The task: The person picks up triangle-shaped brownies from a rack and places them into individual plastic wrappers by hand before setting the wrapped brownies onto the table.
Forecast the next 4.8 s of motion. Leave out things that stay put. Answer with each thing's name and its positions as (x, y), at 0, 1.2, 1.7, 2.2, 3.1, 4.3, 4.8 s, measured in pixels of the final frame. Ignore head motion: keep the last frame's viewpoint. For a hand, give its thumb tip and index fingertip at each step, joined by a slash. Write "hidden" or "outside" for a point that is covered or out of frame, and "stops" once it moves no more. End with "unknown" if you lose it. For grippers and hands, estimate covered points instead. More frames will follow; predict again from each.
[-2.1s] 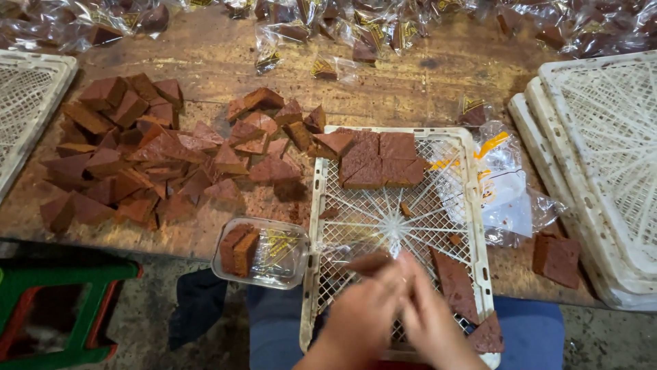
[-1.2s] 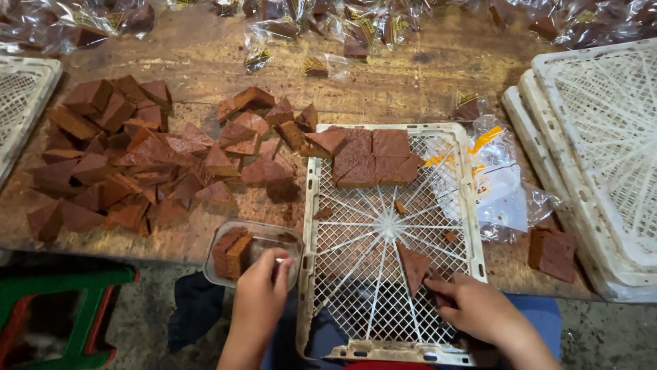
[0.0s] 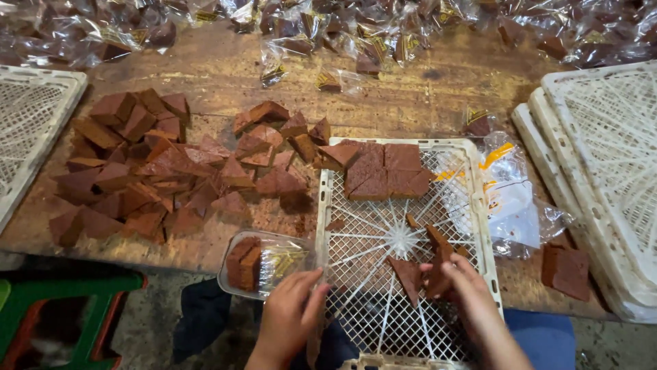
triangle brownie: (407, 277) (407, 277) (398, 271) (323, 136) hidden hidden hidden
triangle brownie: (439, 243) (441, 251) (417, 248) (337, 121) (309, 109) stops
triangle brownie: (371, 153) (371, 153) (371, 153) (371, 153) (371, 153) hidden (370, 192)
left hand: (325, 287)/(323, 273) (399, 331)/(412, 323) (363, 307)/(368, 298) (332, 323)/(339, 310) (331, 308)/(336, 292) (281, 310)/(282, 312) (291, 307)/(304, 297)
right hand: (440, 272)/(433, 259) (460, 270)/(447, 247) (401, 287)/(407, 256) (391, 142)/(395, 127) (423, 140)/(432, 138) (343, 172)/(331, 144) (375, 205)/(369, 175)

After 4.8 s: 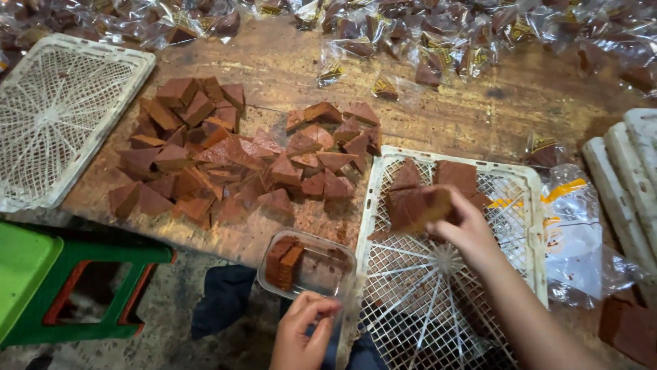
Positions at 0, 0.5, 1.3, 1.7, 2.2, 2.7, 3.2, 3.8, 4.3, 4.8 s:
triangle brownie: (421, 209) (497, 272) (455, 336) (447, 293) hidden hidden hidden hidden hidden hidden
triangle brownie: (406, 214) (491, 309) (524, 339) stops
plastic bag of wrappers: (570, 231) (570, 231) (570, 231) (570, 231) (570, 231) (563, 233) (609, 245) (600, 236) (612, 243) (628, 262)
clear plastic wrapper: (344, 293) (375, 294) (413, 288) (455, 302) hidden hidden hidden hidden hidden hidden
left hand: (327, 314)/(341, 305) (366, 318)/(374, 316) (421, 333)/(437, 283) outside outside/(445, 335) (427, 358)/(442, 327) (416, 355)/(429, 325) (418, 353)/(432, 326) (413, 350)/(423, 325) (439, 327)/(461, 322)
right hand: (428, 224)/(424, 191) (522, 279)/(515, 269) (469, 363)/(473, 346) (476, 339)/(492, 302) outside (585, 271)/(582, 274) (651, 282)/(642, 247) (596, 257)/(599, 253) (598, 261)/(604, 263) unknown

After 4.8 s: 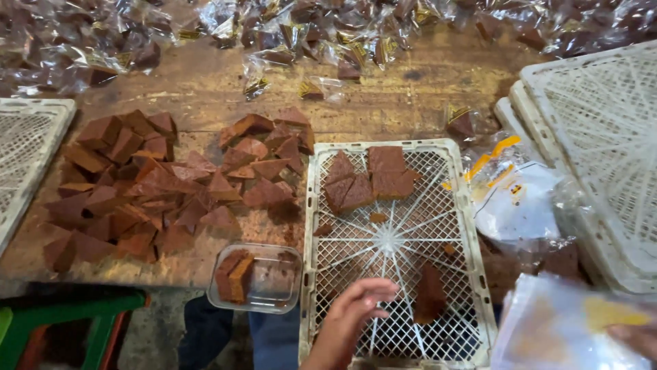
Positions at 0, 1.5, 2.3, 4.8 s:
stack of yellow-printed wrappers: hidden (370, 340) (367, 323) (405, 329)
left hand: (375, 298)/(396, 288) (361, 302)/(411, 310) (321, 293)/(387, 283) outside/(424, 315)

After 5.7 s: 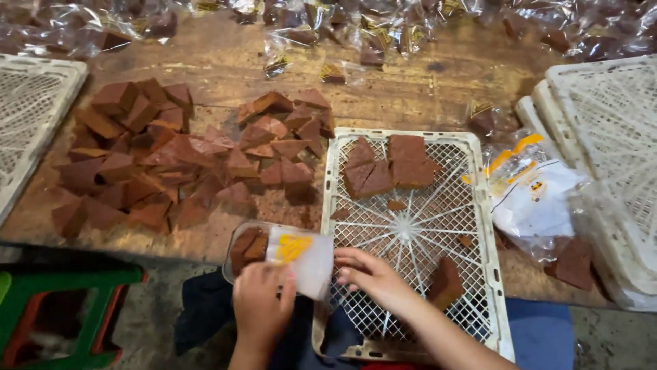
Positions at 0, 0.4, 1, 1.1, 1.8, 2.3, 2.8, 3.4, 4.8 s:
triangle brownie: (445, 284) (446, 281) (409, 257) (407, 246) hidden hidden hidden hidden hidden
triangle brownie: (356, 178) (356, 178) (356, 178) (356, 178) (356, 178) (389, 173) (454, 252) hidden hidden
triangle brownie: (378, 181) (378, 181) (378, 181) (378, 181) (388, 182) (396, 182) (435, 271) (443, 267) hidden
stack of yellow-printed wrappers: (301, 260) (297, 254) (299, 245) (298, 243) (288, 244) (295, 247) stops
clear plastic wrapper: hidden hidden hidden hidden (378, 242) (373, 235) (388, 265) (400, 277) hidden
left hand: (288, 276)/(282, 267) (301, 258)/(298, 249) (317, 257)/(313, 262) (309, 257)/(314, 254) (341, 261)/(333, 244) (418, 278)/(406, 266) (396, 283)/(405, 274) (403, 312)/(422, 285) (325, 265)/(321, 256)
right hand: (346, 274)/(334, 258) (438, 289)/(465, 269) (427, 264)/(418, 251) (425, 261)/(418, 237) (404, 211)/(372, 178) (393, 190)/(395, 175) (457, 265)/(473, 264) (420, 287)/(400, 279) (430, 209)/(399, 171)

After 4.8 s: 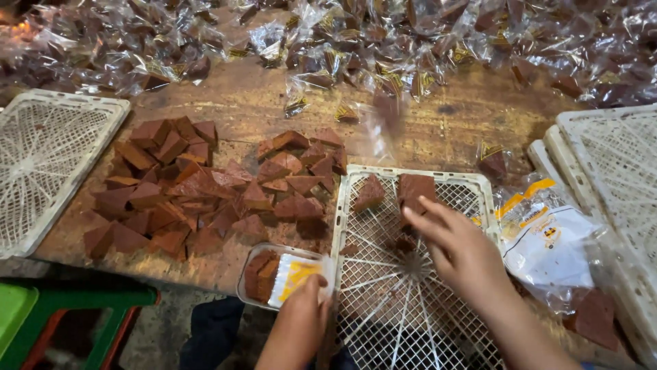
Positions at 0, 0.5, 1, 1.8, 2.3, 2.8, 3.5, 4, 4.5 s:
triangle brownie: hidden (435, 222) (388, 308) hidden hidden hidden hidden hidden hidden
triangle brownie: (407, 241) (417, 233) (420, 301) (407, 321) (366, 291) (382, 98) hidden hidden hidden
triangle brownie: (423, 184) (423, 184) (423, 184) (423, 184) (423, 184) (417, 181) (396, 277) (386, 192) hidden
triangle brownie: (410, 192) (410, 192) (410, 192) (410, 192) (410, 192) (410, 192) (410, 192) (415, 215) (418, 231)
left hand: (328, 300)/(325, 291) (317, 301)/(325, 294) (366, 320)/(374, 278) (313, 290)/(319, 278) (347, 317)/(356, 272) (321, 314)/(326, 292) (342, 296)/(352, 271) (324, 308)/(339, 284) (326, 307)/(332, 300)
right hand: (434, 251)/(403, 212) (434, 239)/(437, 211) (398, 336)/(389, 296) (408, 341)/(396, 293) (383, 316)/(363, 295) (409, 219)/(394, 185) (421, 297)/(406, 266) (428, 247)/(416, 218) (411, 237)/(411, 216)

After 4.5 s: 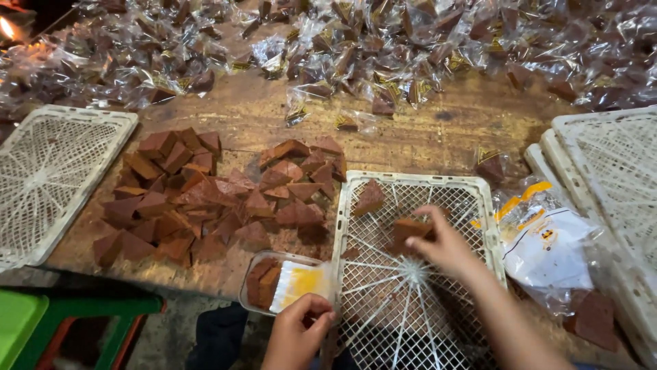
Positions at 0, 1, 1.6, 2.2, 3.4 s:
triangle brownie: (409, 234) (349, 298) hidden hidden hidden
triangle brownie: (369, 198) (369, 198) (369, 198) (399, 204) hidden
clear plastic wrapper: (320, 283) (321, 256) (368, 175) hidden hidden
left hand: (327, 313)/(333, 307) (339, 312)/(350, 269) (330, 309)/(326, 297) (320, 307)/(328, 294) outside
right hand: (409, 242)/(409, 222) (373, 323)/(356, 309) (398, 237)/(388, 204) (392, 211)/(399, 195) outside/(423, 356)

